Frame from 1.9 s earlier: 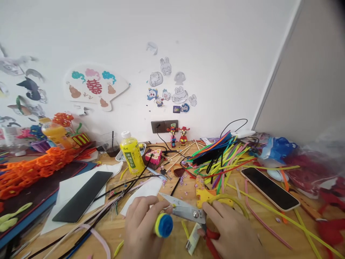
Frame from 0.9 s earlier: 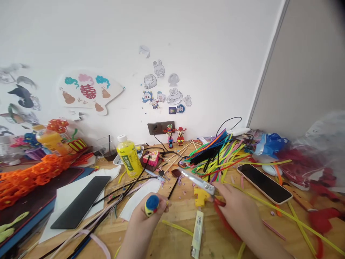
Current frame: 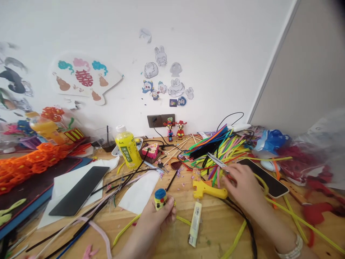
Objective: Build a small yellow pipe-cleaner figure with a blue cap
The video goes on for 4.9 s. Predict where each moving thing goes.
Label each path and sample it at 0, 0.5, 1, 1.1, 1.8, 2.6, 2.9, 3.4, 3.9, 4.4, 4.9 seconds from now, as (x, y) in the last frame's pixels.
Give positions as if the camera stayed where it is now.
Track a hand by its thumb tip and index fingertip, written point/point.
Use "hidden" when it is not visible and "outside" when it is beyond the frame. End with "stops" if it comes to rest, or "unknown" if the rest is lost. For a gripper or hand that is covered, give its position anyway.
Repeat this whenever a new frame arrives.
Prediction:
yellow pipe-cleaner figure with blue cap: (160, 199) (165, 203) (171, 213) (173, 214) (184, 235) (172, 223) (173, 223) (176, 229) (175, 227) (176, 229) (174, 226)
cream lighter: (195, 224) (202, 212) (201, 215) (202, 213) (202, 212) (202, 203) (195, 213) (195, 216) stops
left hand: (159, 200)/(157, 205) (166, 203)/(162, 211) (174, 213)/(170, 227) (175, 215)/(171, 227) (166, 232)/(175, 231) (165, 218)/(166, 224) (163, 220)/(165, 226) (165, 224)/(167, 231) (166, 221)/(168, 227) stops
right hand: (208, 181)/(204, 175) (184, 219)/(178, 219) (174, 221)/(173, 223) (175, 220)/(175, 224) (176, 220)/(178, 225) (181, 209)/(177, 209) (179, 214)/(187, 232) (182, 217)/(190, 235) (182, 215)/(178, 233) (182, 215)/(182, 235) (181, 217)/(175, 233)

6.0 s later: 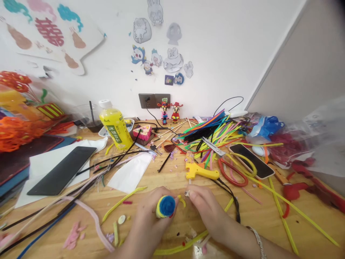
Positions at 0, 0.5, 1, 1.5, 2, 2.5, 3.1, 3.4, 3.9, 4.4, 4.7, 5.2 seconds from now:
yellow pipe-cleaner figure with blue cap: (165, 206) (164, 201) (164, 196) (164, 196) (164, 196) (162, 197) (164, 197) stops
cream lighter: (189, 194) (197, 192) (200, 195) (200, 195) (197, 192) (188, 195) (188, 195) (187, 196) (187, 195) (187, 194) (187, 195) (198, 191)
left hand: (158, 202)/(159, 209) (162, 200)/(160, 208) (168, 201)/(162, 208) (168, 200)/(162, 206) (164, 198)/(160, 206) (160, 196)/(156, 208) (162, 197)/(158, 208) (163, 198)/(158, 208) (163, 199)/(158, 209) stops
right hand: (173, 192)/(177, 210) (164, 204)/(163, 199) (165, 205)/(163, 201) (166, 202)/(165, 202) (165, 201)/(165, 197) (173, 195)/(171, 213) (176, 196)/(166, 208) (174, 197)/(165, 209) (175, 194)/(168, 210) (175, 193)/(167, 209) (175, 195)/(170, 214) (165, 204)/(167, 201)

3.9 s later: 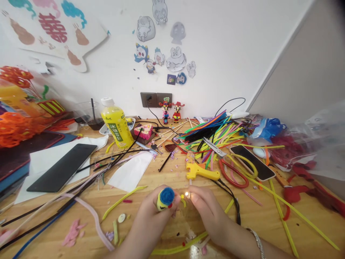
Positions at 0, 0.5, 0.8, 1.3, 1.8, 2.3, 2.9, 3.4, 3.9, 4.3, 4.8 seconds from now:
cream lighter: (189, 195) (188, 194) (188, 195) (199, 192) (199, 194) (197, 193) (199, 198) (200, 198) (199, 193) (198, 195) (196, 193)
right hand: (177, 194)/(168, 210) (176, 193)/(168, 209) (176, 195)/(171, 214) (166, 204)/(168, 200) (164, 204)/(168, 203) (170, 203)/(169, 199) (165, 205)/(168, 205) (166, 199)/(167, 202) (168, 200)/(168, 203) (166, 199)/(167, 203) (178, 199)/(174, 202)

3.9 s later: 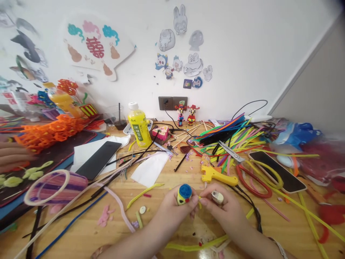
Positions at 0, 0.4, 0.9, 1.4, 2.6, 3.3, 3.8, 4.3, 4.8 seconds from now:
yellow pipe-cleaner figure with blue cap: (184, 194) (183, 195) (182, 197) (184, 201) (184, 200) (184, 201) (184, 201) (181, 193) (183, 195)
cream lighter: (217, 197) (215, 198) (214, 196) (213, 202) (208, 203) (208, 202) (208, 203) (209, 190) hidden
left hand: (187, 198)/(180, 205) (182, 199)/(179, 205) (180, 198)/(177, 206) (181, 200)/(178, 209) (182, 201)/(179, 209) (182, 201)/(179, 210) (182, 201)/(179, 210) (182, 195)/(176, 202) (184, 198)/(179, 205)
right hand: (184, 200)/(184, 203) (182, 199)/(183, 203) (195, 200)/(191, 203) (194, 202)/(197, 214) (192, 203)/(197, 217) (193, 201)/(196, 217) (191, 203)/(198, 218) (191, 191)/(191, 189) (181, 200)/(181, 203)

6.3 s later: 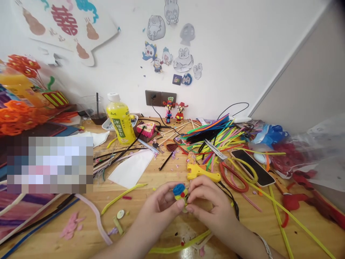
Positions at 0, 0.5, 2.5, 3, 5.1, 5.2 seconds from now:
yellow pipe-cleaner figure with blue cap: (181, 196) (181, 196) (177, 193) stops
yellow hot glue gun: (201, 172) (201, 172) (201, 172) (201, 172) (215, 167) (210, 173)
left hand: (174, 202)/(169, 189) (175, 205)/(169, 188) (169, 201)/(163, 186) stops
right hand: (170, 207)/(171, 208) (172, 206)/(169, 208) (186, 241)/(180, 225) (166, 201)/(163, 202) (187, 173)/(185, 167) (180, 180)/(179, 171)

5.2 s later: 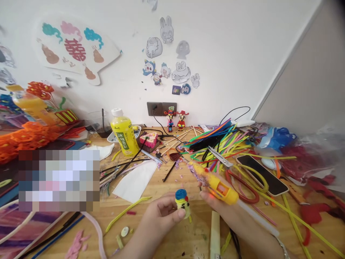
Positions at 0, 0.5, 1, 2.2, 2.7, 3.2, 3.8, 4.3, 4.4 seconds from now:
yellow pipe-cleaner figure with blue cap: (183, 204) (188, 206) (176, 193) (169, 190) (168, 189) (169, 189) (189, 214) (195, 227) (196, 230)
yellow hot glue gun: (215, 184) (206, 198) (221, 186) (213, 195) (213, 194) (209, 188) (210, 178) stops
left hand: (173, 215)/(174, 207) (175, 212)/(178, 212) (164, 199)/(164, 196) (156, 195)/(154, 193) (155, 194)/(154, 194) (156, 195)/(153, 192) (172, 221)/(174, 215) (178, 232)/(176, 228) (180, 236)/(177, 229)
right hand: (185, 192)/(183, 182) (175, 207)/(177, 195) (208, 203)/(190, 189) (207, 210)/(197, 210) (205, 209)/(194, 209) (187, 199)/(198, 200) (179, 207)/(173, 206) (177, 223)/(177, 223) (179, 226)/(179, 226)

